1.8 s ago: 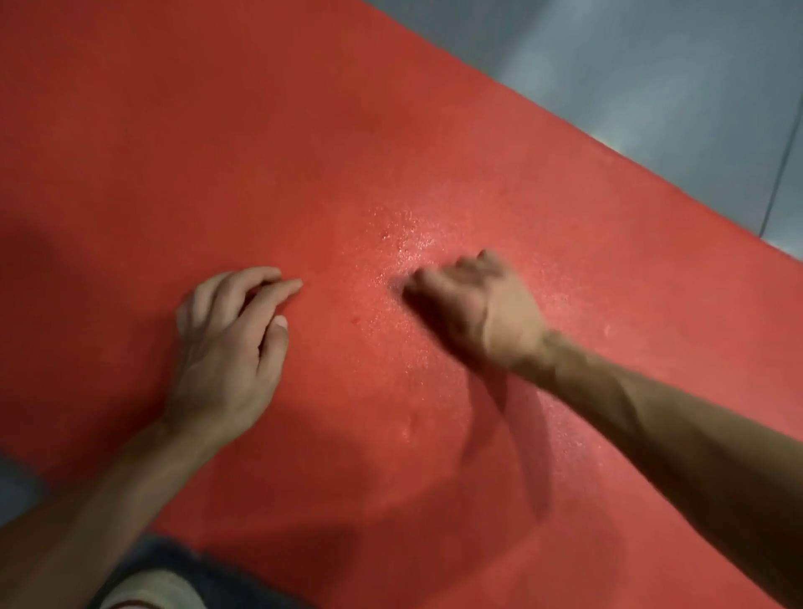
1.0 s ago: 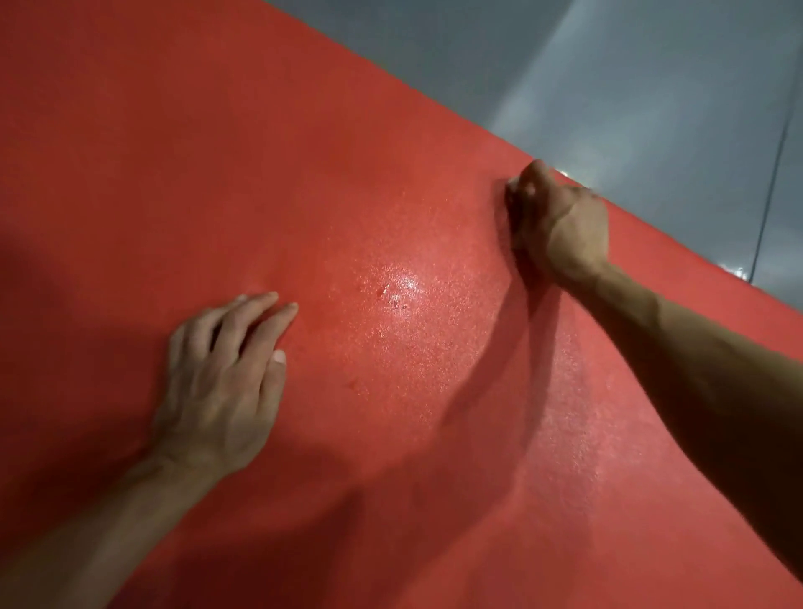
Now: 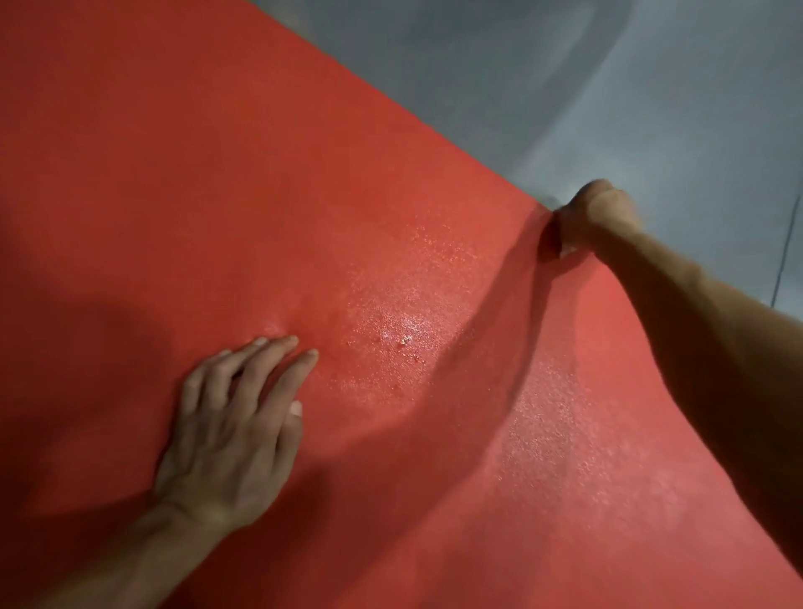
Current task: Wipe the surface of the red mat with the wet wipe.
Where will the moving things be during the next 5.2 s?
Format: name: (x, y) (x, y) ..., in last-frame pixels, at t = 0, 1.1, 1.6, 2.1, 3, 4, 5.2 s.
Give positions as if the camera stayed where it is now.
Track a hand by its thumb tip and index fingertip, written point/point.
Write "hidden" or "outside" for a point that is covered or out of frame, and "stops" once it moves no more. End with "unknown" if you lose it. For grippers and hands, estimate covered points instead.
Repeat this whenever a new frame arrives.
white wet wipe: (565, 250) (524, 187) (486, 183) (435, 246) (317, 392) (354, 375) hidden
left hand: (288, 403)/(303, 354) (289, 405)/(305, 356) (289, 406)/(306, 355) (289, 404)/(305, 353) (218, 424)/(244, 378) (59, 536)/(90, 477) (20, 539)/(85, 477)
right hand: (549, 238)/(574, 229) (535, 191)/(538, 193) (483, 184)/(500, 190) (399, 295)/(416, 293) (331, 390)/(339, 381) (350, 376)/(373, 374) (153, 554)/(126, 542)

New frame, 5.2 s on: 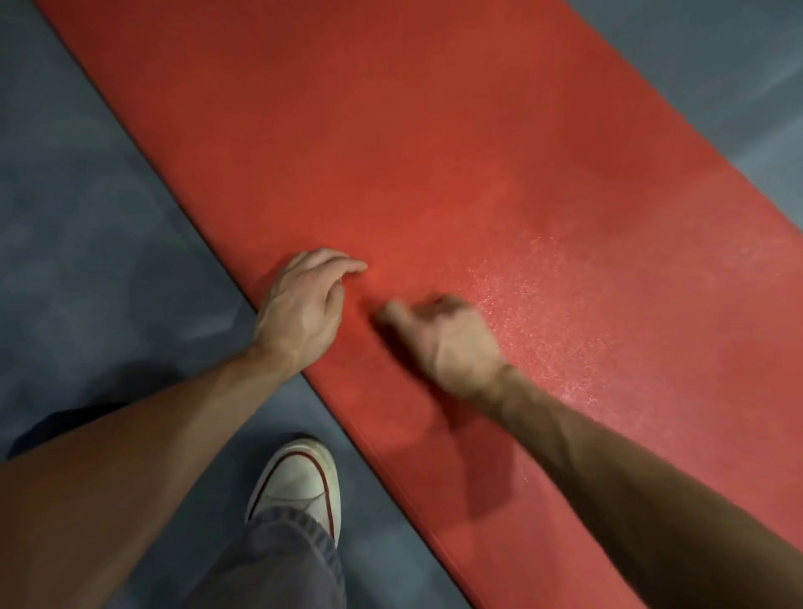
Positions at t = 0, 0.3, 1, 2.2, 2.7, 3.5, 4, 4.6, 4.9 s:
white wet wipe: hidden hidden (338, 445) hidden (272, 355) (593, 503) (431, 417) (433, 318) (384, 321)
left hand: (330, 283)/(360, 268) (323, 279)/(357, 257) (317, 261)/(348, 245) (317, 253)/(336, 237) (319, 252)/(341, 238) (349, 316)/(356, 273) (340, 305)/(356, 275) (347, 254)/(362, 257) (358, 247)/(355, 250)
right hand: (395, 326)/(384, 309) (358, 376)/(346, 366) (376, 433)/(347, 426) (335, 425)/(296, 407) (280, 348)/(268, 333) (518, 401)/(536, 405) (420, 363)/(432, 361) (447, 309)/(455, 315) (397, 328)/(399, 317)

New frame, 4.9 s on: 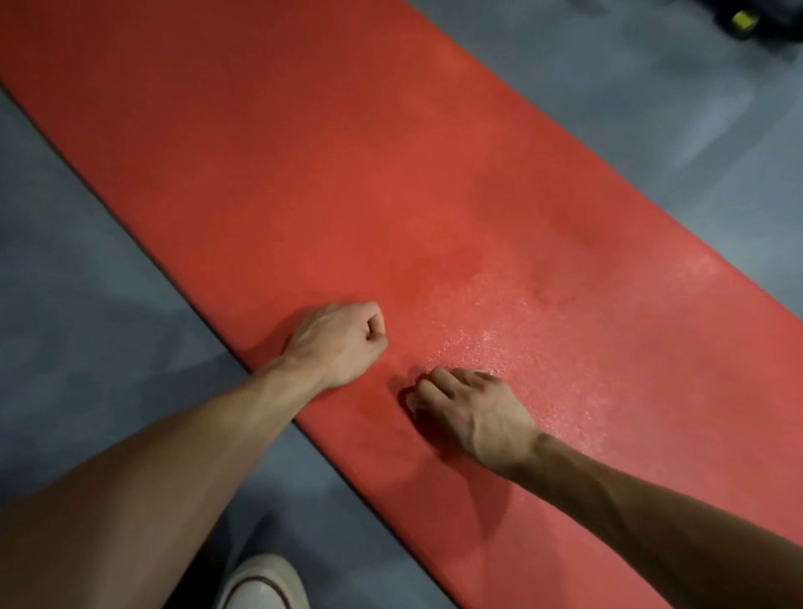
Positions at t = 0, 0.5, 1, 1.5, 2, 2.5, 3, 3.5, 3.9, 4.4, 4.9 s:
white wet wipe: (412, 403) (543, 246) (433, 356) (439, 360) (437, 364) (441, 378) (544, 257) (607, 206) (625, 203) (635, 230) (581, 188)
left hand: (378, 333)/(376, 336) (389, 329)/(371, 325) (389, 325)/(376, 324) (388, 328)/(374, 318) (388, 327)/(379, 328) (397, 342)/(385, 333) (404, 337)/(375, 327) (444, 253)/(414, 284) (441, 247)/(414, 285) stops
right hand: (424, 408)/(427, 398) (546, 245)/(561, 254) (443, 370)/(442, 365) (445, 362)/(444, 361) (450, 368)/(447, 361) (451, 375)/(454, 377) (553, 253)/(563, 268) (611, 198)/(625, 211) (628, 205)/(638, 212) (652, 215)/(658, 215) (602, 171)/(613, 171)

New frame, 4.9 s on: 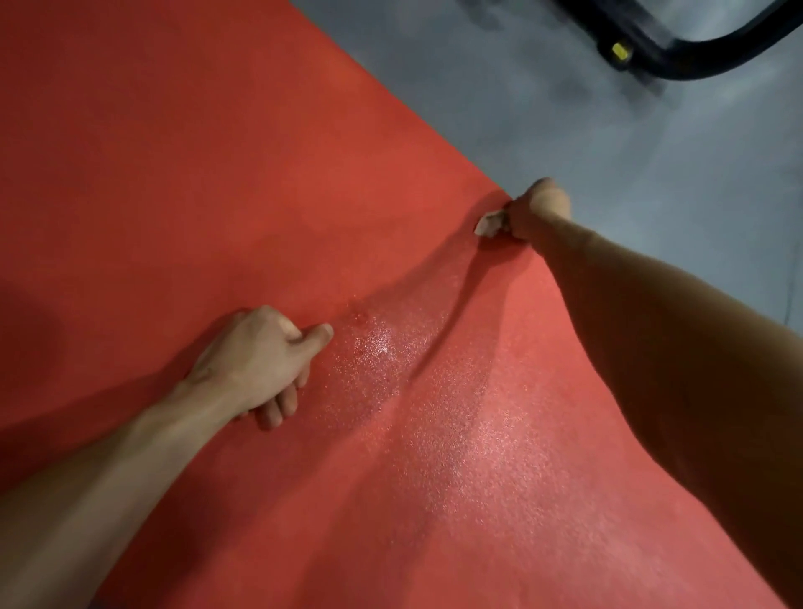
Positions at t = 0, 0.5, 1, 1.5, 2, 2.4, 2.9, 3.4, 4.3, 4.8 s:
white wet wipe: (491, 225) (451, 239) (394, 258) (254, 371) (181, 473) (255, 483) (187, 366) (95, 489) outside outside
left hand: (334, 324)/(304, 380) (332, 322)/(305, 377) (319, 349)/(290, 386) (113, 509)/(110, 455) (16, 565)/(36, 464) outside/(42, 426) outside/(38, 421) outside/(18, 430) outside outside
right hand: (511, 208)/(522, 207) (488, 209)/(493, 212) (401, 260)/(415, 278) (263, 383)/(277, 383) (184, 492)/(203, 477) (227, 438)/(239, 415) (192, 371)/(209, 367) (123, 496)/(113, 495) outside outside

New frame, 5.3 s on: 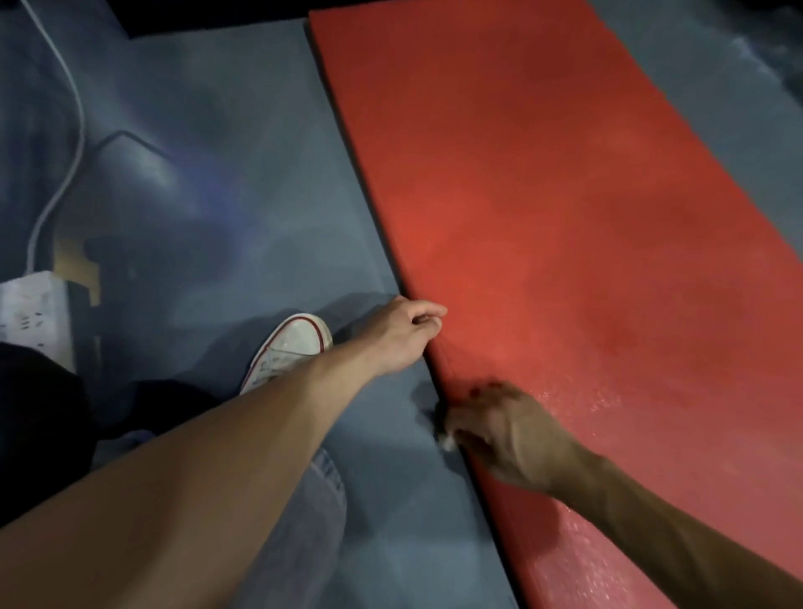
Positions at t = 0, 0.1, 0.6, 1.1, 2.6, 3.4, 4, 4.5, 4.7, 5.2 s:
white wet wipe: (447, 439) (454, 464) (452, 458) (412, 344) (585, 366) (638, 343) (714, 370) (592, 403) (665, 341) (683, 320)
left hand: (437, 317)/(446, 312) (438, 319)/(447, 314) (436, 308)/(451, 313) (425, 296)/(425, 314) (429, 309)/(434, 314) (480, 341)/(486, 337) (490, 341)/(485, 333) (492, 347)/(485, 334) (492, 328)/(485, 334) (538, 295)/(518, 306)
right hand: (461, 437)/(452, 438) (471, 466)/(461, 466) (463, 455)/(462, 459) (425, 344)/(418, 337) (590, 341)/(607, 331) (648, 346)/(650, 351) (732, 373)/(729, 380) (610, 410)/(603, 408) (680, 339)/(686, 350) (699, 322)/(693, 336)

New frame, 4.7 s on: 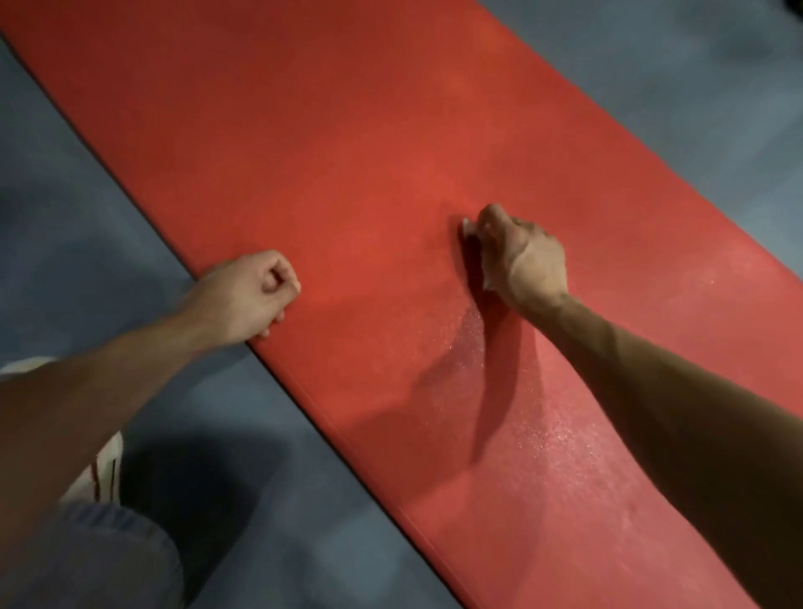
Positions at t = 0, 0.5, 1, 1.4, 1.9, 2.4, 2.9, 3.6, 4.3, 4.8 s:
white wet wipe: (469, 230) (483, 201) (483, 203) (482, 219) (482, 204) (498, 195) (500, 204) (499, 202) (566, 63) (581, 90)
left hand: (296, 282)/(290, 291) (335, 229)/(318, 249) (368, 142)/(344, 162) (380, 126)/(342, 149) (382, 122)/(342, 144) (381, 125)/(339, 146) (387, 127)/(343, 147) (412, 103)/(376, 126) (431, 82)/(391, 105) (432, 83)/(391, 106)
right hand: (477, 223)/(491, 231) (492, 199)/(500, 213) (495, 197)/(498, 220) (487, 223)/(498, 225) (487, 209)/(497, 208) (498, 198)/(503, 211) (501, 206)/(507, 215) (505, 200)/(513, 214) (568, 61)/(572, 75) (592, 89)/(599, 94)

